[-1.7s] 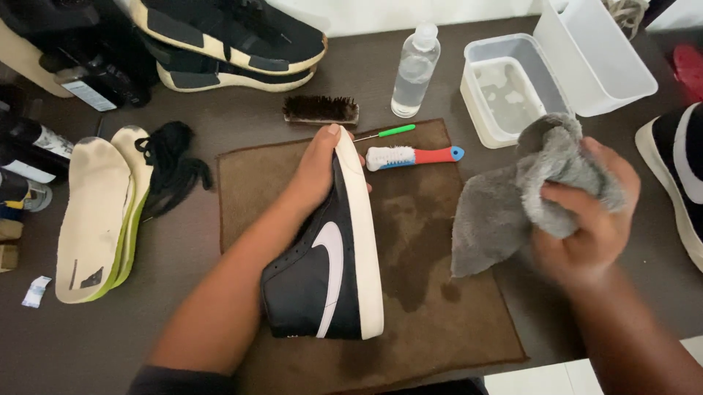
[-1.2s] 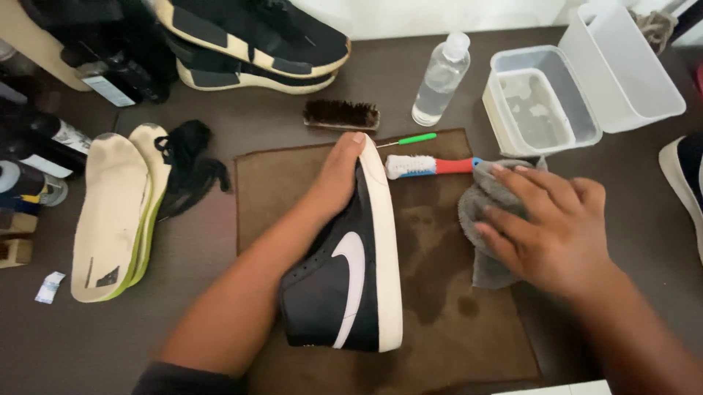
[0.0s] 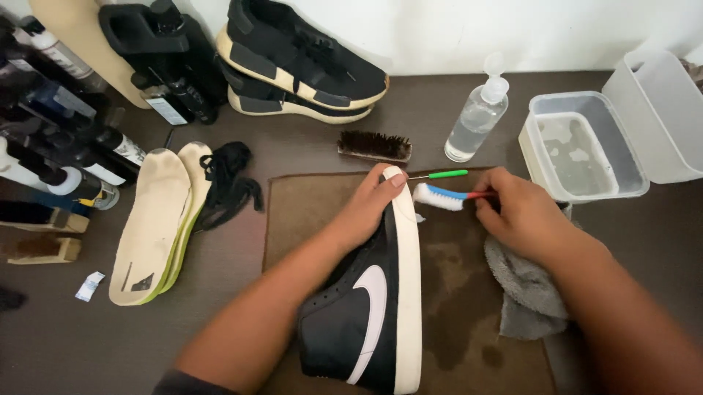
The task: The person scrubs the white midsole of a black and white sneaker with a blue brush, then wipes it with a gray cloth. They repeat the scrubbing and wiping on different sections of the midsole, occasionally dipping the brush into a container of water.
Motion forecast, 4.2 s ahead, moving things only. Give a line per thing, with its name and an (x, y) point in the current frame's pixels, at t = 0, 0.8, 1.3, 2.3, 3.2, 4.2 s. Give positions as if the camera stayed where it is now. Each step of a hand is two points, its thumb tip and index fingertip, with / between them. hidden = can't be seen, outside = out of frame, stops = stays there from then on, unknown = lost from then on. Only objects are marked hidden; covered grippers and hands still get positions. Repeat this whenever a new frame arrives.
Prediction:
blue and red scrub brush: (461, 197) (517, 166) (438, 267) (422, 311) (418, 343) (430, 279)
right hand: (480, 207)/(482, 193) (526, 186)/(516, 170) (463, 276)/(427, 241) (411, 261)/(440, 274) (428, 280)/(447, 289) (439, 237)/(452, 241)

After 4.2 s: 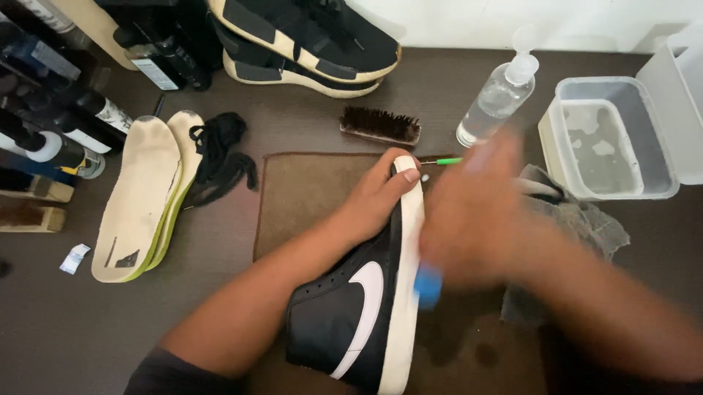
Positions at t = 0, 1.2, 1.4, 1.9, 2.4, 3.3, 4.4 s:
blue and red scrub brush: (431, 274) (416, 336) (427, 216) (415, 301) (416, 313) (414, 332) (414, 289)
right hand: (444, 232)/(458, 235) (382, 307)/(404, 304) (401, 166)/(437, 177) (396, 236)/(424, 240) (425, 264)/(435, 281) (379, 292)/(422, 302) (402, 232)/(430, 246)

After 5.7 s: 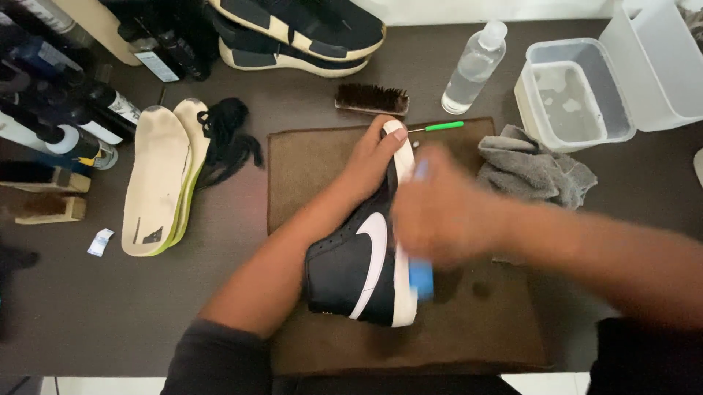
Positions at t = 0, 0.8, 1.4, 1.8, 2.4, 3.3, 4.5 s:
blue and red scrub brush: (421, 268) (425, 193) (400, 180) (406, 178) (413, 172) (408, 301) (411, 237)
right hand: (414, 229)/(432, 239) (415, 139)/(442, 149) (380, 140)/(404, 142) (392, 126)/(410, 126) (404, 148)/(418, 155) (389, 261)/(408, 266) (410, 192)/(428, 203)

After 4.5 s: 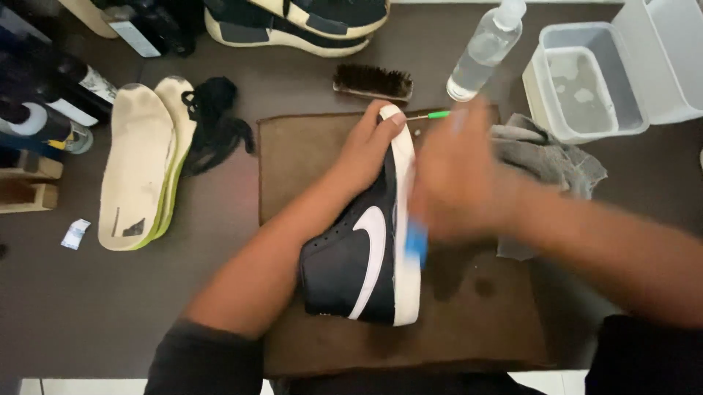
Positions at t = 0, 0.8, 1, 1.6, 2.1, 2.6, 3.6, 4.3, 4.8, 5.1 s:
blue and red scrub brush: (417, 233) (424, 305) (427, 205) (416, 248) (411, 265) (423, 298) (419, 249) (421, 208) (416, 298) (411, 268)
left hand: (397, 118)/(398, 119) (400, 117)/(402, 120) (401, 120)/(402, 120) (404, 117)/(403, 121) (407, 117)/(405, 116) (406, 120)/(404, 122) (408, 116)/(406, 114) (406, 118)/(403, 120) (411, 115)/(405, 110) (412, 116)/(405, 111)
right hand: (416, 183)/(437, 195) (400, 276)/(426, 273) (424, 171)/(443, 185) (411, 196)/(432, 219) (459, 183)/(453, 196) (394, 251)/(424, 250) (404, 188)/(426, 191) (420, 154)/(444, 174) (382, 251)/(396, 245) (378, 228)/(405, 226)

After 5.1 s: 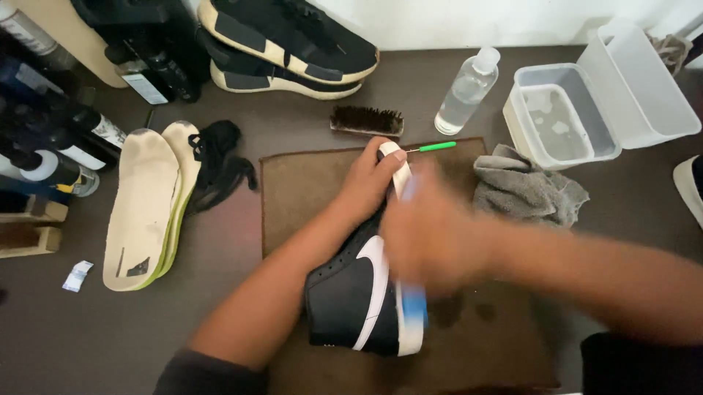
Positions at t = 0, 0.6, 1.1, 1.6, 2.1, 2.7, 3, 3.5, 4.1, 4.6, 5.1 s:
blue and red scrub brush: (413, 296) (423, 191) (419, 355) (415, 283) (426, 217) (426, 295) (425, 345) (416, 218) (419, 343) (415, 231) (419, 296)
right hand: (379, 259)/(405, 256) (414, 164)/(436, 177) (413, 276)/(420, 294) (398, 243)/(426, 249) (428, 185)/(445, 196) (409, 254)/(434, 258) (397, 289)/(426, 297) (414, 187)/(434, 198) (398, 286)/(423, 292) (416, 196)/(432, 201) (415, 229)/(433, 243)

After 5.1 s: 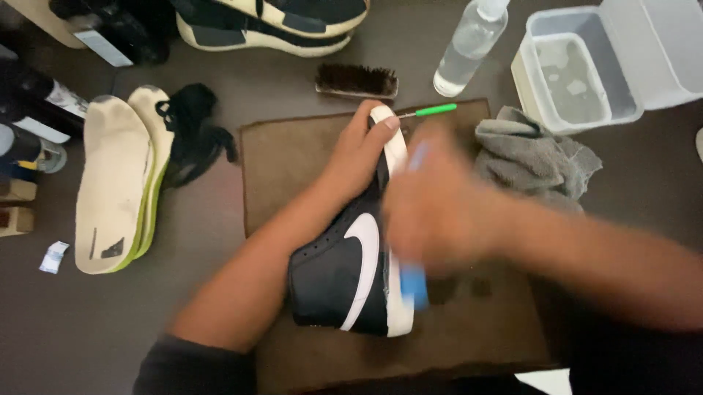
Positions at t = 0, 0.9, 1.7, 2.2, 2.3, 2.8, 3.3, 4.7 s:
gray cloth: (536, 160) (536, 160) (536, 160) (536, 160) (536, 160) (548, 167) (540, 168) (648, 184)
blue and red scrub brush: (413, 275) (414, 271) (465, 135) (437, 150) (436, 148) (444, 159) stops
right hand: (411, 204)/(430, 218) (387, 236)/(407, 232) (477, 155)/(480, 141) (448, 181)/(447, 163) (445, 186)/(445, 165) (495, 217)/(530, 154) (509, 207)/(542, 156) (624, 209)/(681, 178)

